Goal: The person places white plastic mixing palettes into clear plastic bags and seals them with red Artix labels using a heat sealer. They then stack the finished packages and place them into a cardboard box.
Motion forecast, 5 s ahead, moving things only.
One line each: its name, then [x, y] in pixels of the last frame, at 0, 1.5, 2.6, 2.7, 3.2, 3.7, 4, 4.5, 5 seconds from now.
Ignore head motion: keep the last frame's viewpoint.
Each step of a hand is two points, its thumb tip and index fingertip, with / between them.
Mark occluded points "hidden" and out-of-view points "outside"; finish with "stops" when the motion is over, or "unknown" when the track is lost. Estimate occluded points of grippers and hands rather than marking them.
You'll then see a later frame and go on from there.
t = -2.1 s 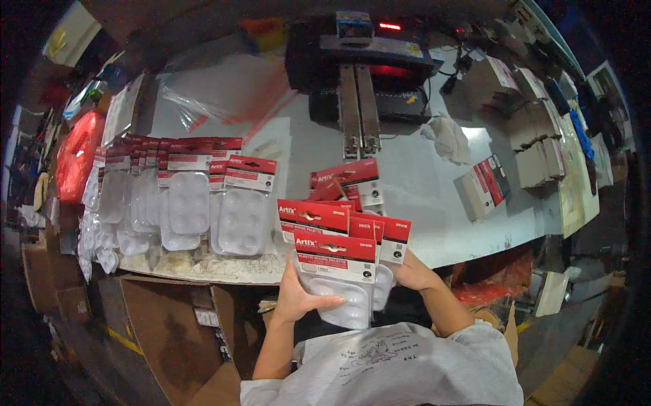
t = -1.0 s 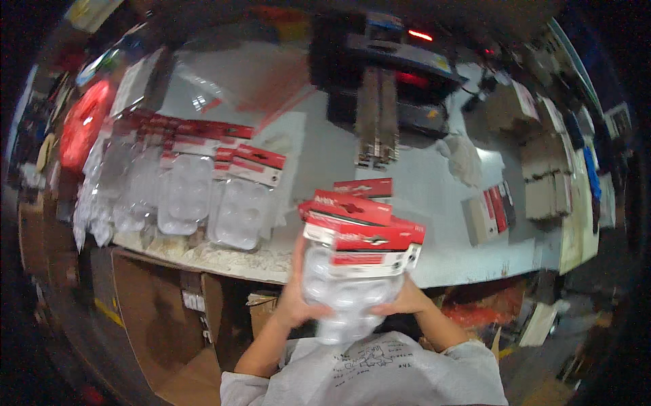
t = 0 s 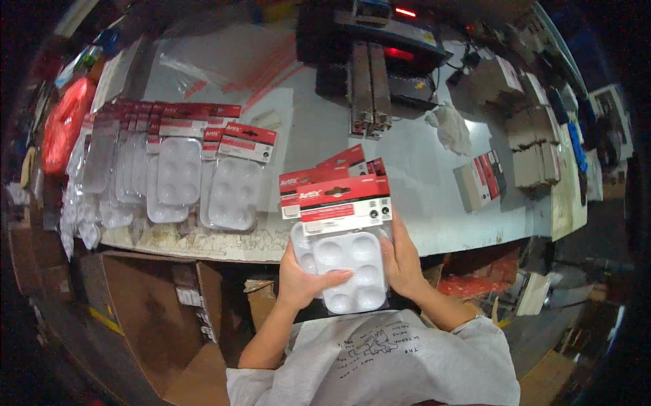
stack of packaged white palettes: [343, 244] [350, 249] [333, 255] [329, 255] [339, 246] [317, 249] [324, 247] [304, 253] [303, 196]
left hand: [351, 273]/[321, 232] [368, 283]/[301, 245] [297, 263]/[293, 250] [289, 261]/[284, 252] [320, 265]/[281, 241] [327, 287]/[296, 250] [327, 286]/[301, 242] [311, 289]/[295, 227] [297, 238]/[289, 189]
right hand: [380, 242]/[392, 205] [366, 280]/[385, 212] [359, 283]/[366, 224] [356, 282]/[363, 224] [359, 264]/[380, 213] [349, 267]/[362, 215] [356, 265]/[364, 217] [372, 333]/[361, 200] [338, 245]/[331, 141]

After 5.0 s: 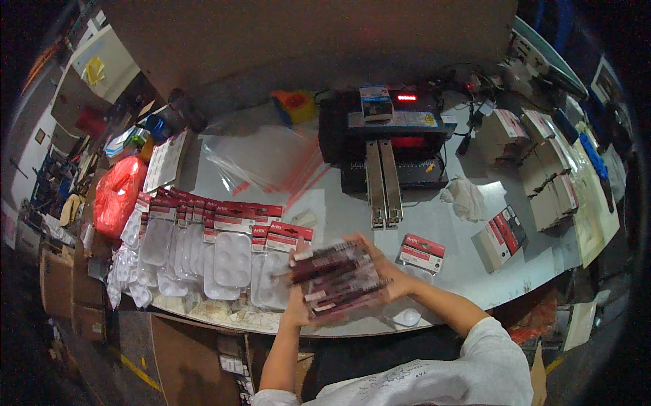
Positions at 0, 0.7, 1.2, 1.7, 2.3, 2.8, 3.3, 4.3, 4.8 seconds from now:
stack of packaged white palettes: [338, 281] [331, 285] [305, 266] [419, 296] [287, 283] [358, 280] [307, 267] [299, 304] [311, 307]
left hand: [334, 316]/[327, 275] [331, 314]/[328, 274] [329, 320]/[322, 292] [417, 318]/[401, 273] [283, 296]/[283, 279] [340, 349]/[260, 279] [338, 333]/[311, 271] [323, 332]/[306, 294] [324, 329]/[308, 294]
right hand: [368, 319]/[357, 234] [372, 330]/[360, 247] [347, 325]/[343, 242] [409, 327]/[422, 295] [288, 300]/[296, 261] [367, 319]/[350, 292] [340, 327]/[323, 262] [326, 349]/[317, 284] [331, 356]/[330, 343]

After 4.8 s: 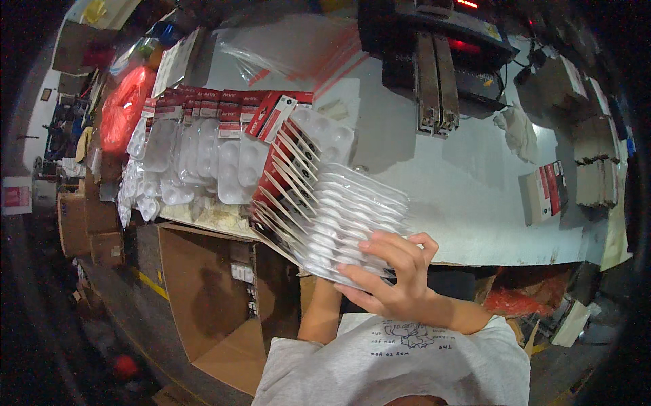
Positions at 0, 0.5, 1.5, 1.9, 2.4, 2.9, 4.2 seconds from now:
stack of packaged white palettes: [331, 218] [323, 221] [311, 243] [319, 243] [315, 174] [338, 195] [355, 271]
clear plastic bag: hidden hidden hidden hidden [276, 45] [299, 49] [368, 188]
left hand: [343, 246]/[329, 201] [336, 254]/[322, 208] [335, 273]/[318, 226] [337, 270]/[317, 224] [355, 207]/[322, 181] [378, 218]/[340, 198] [365, 315]/[355, 250]
right hand: [347, 284]/[349, 270] [347, 289]/[352, 269] [343, 310]/[374, 234] [349, 290]/[374, 221] [332, 76]/[318, 68] [361, 64]/[355, 59] [389, 194]/[386, 184]

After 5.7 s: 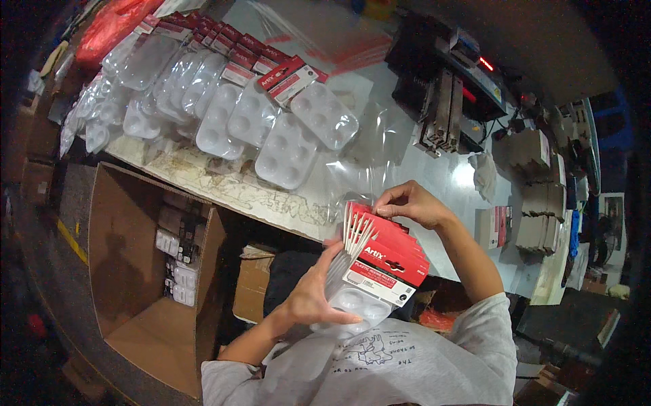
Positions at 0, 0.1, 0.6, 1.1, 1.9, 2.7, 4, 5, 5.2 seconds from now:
stack of packaged white palettes: [371, 274] [370, 271] [373, 255] [378, 248] [380, 257] [368, 264] [456, 247] [461, 219] [451, 208]
clear plastic bag: [364, 167] [367, 168] [363, 185] [396, 186] [374, 189] [369, 212] [487, 227] [482, 196] [447, 177]
left hand: [358, 322]/[340, 243] [358, 318]/[340, 243] [365, 309]/[346, 247] [348, 308]/[335, 250] [351, 305]/[311, 243] [352, 297]/[311, 248] [401, 296]/[376, 215] [408, 278]/[374, 187] [399, 268]/[359, 189]
right hand: [377, 211]/[375, 211] [380, 211]/[381, 212] [363, 226]/[366, 223] [364, 293]/[357, 281] [370, 283]/[375, 284] [386, 295]/[399, 273] [433, 281]/[417, 229] [443, 268]/[430, 230] [414, 255]/[402, 215]

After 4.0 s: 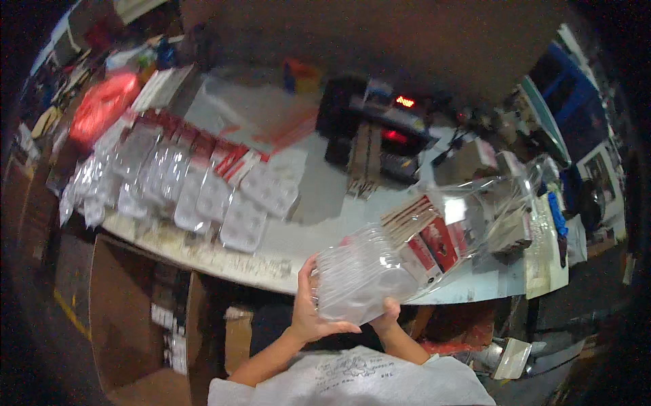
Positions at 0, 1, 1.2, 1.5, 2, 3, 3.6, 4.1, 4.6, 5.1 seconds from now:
stack of packaged white palettes: [384, 266] [376, 240] [370, 235] [354, 230] [317, 249] [327, 249] [327, 249] [329, 260] [331, 335] [326, 334]
clear plastic bag: [427, 244] [411, 218] [376, 213] [353, 213] [305, 260] [328, 268] [327, 269] [332, 282] [332, 334] [327, 334]
thin adhesive backing strip: hidden hidden hidden hidden hidden [331, 307] [452, 325] hidden hidden hidden
left hand: [357, 323]/[315, 258] [348, 302]/[308, 236] [346, 298]/[300, 241] [313, 281]/[279, 243] [288, 291]/[290, 285] [295, 325]/[291, 328] [269, 310]/[271, 304] [288, 333]/[288, 323] [260, 325]/[266, 334] [290, 326]/[290, 323]
right hand: [381, 303]/[363, 265] [385, 289]/[369, 260] [352, 283]/[341, 255] [328, 276]/[322, 250] [302, 310]/[313, 275] [306, 335]/[306, 321] [451, 334]/[457, 324] [391, 322]/[393, 316] [395, 308]/[389, 308] [357, 312]/[359, 308]

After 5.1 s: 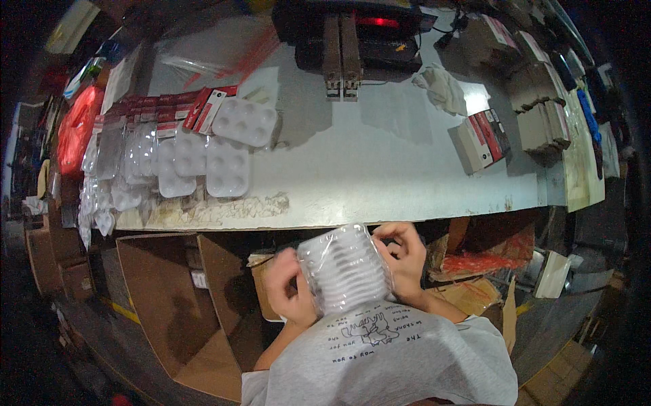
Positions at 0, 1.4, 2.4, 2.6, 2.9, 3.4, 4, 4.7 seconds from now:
stack of packaged white palettes: [344, 269] [342, 165] [373, 203] [365, 196] [325, 141] stops
clear plastic bag: [344, 269] [346, 163] [377, 199] [371, 195] [329, 141] stops
sheet of barcode stickers: [121, 77] [121, 77] [115, 78] [109, 68] [187, 30] [337, 206] [468, 218] [462, 206]
left hand: [300, 268]/[297, 265] [212, 155]/[221, 155] [115, 101]/[107, 106] [108, 83]/[103, 90] [184, 152]/[186, 153] [407, 274]/[425, 243] [400, 208]/[396, 204] [401, 201]/[400, 194]
right hand: [374, 239]/[375, 234] [377, 204]/[409, 158] [415, 186]/[430, 173] [418, 178]/[430, 165] [439, 172]/[412, 147] [401, 244]/[393, 223] [457, 174]/[471, 159] [469, 180]/[471, 169]

